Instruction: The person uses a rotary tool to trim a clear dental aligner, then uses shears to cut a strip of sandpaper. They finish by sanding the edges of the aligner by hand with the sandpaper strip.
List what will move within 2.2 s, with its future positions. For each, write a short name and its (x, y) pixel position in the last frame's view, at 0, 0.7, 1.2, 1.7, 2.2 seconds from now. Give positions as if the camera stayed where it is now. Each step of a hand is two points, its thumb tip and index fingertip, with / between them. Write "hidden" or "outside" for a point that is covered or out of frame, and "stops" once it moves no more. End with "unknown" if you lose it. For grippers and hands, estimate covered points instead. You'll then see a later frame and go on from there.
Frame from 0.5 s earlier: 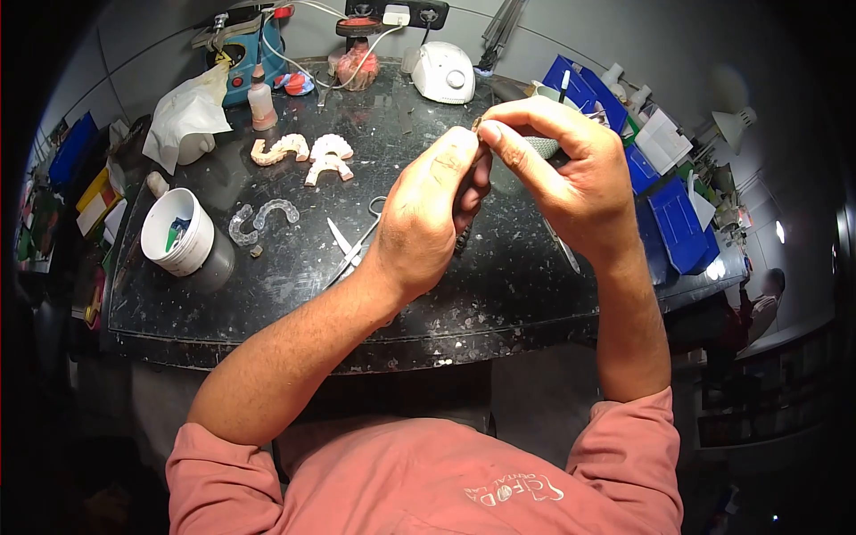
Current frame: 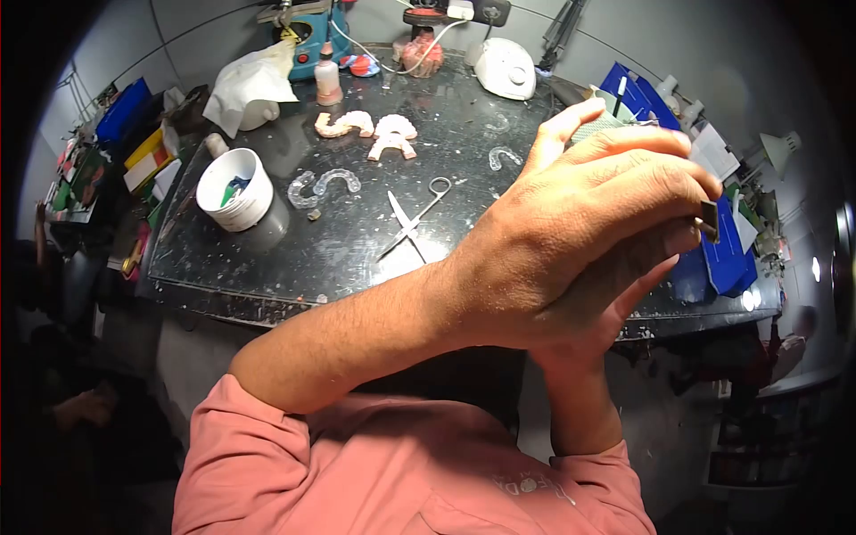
grey rotary tool handpiece: (622, 265) (573, 144) (567, 152) (533, 162) (542, 184)
metal scissors: (411, 225) (434, 241) (460, 82) (456, 92) (451, 89)
clear dental aligner: (504, 155) (504, 155) (504, 155) (499, 157) (476, 148)
left hand: (667, 243)/(687, 211) (402, 243)/(416, 224) (421, 97)/(419, 88) (447, 95)/(438, 70) (460, 149)/(466, 142)
right hand: (661, 250)/(543, 199) (541, 115)/(548, 109) (537, 136)/(546, 127) (515, 155)/(519, 136) (484, 156)/(515, 128)

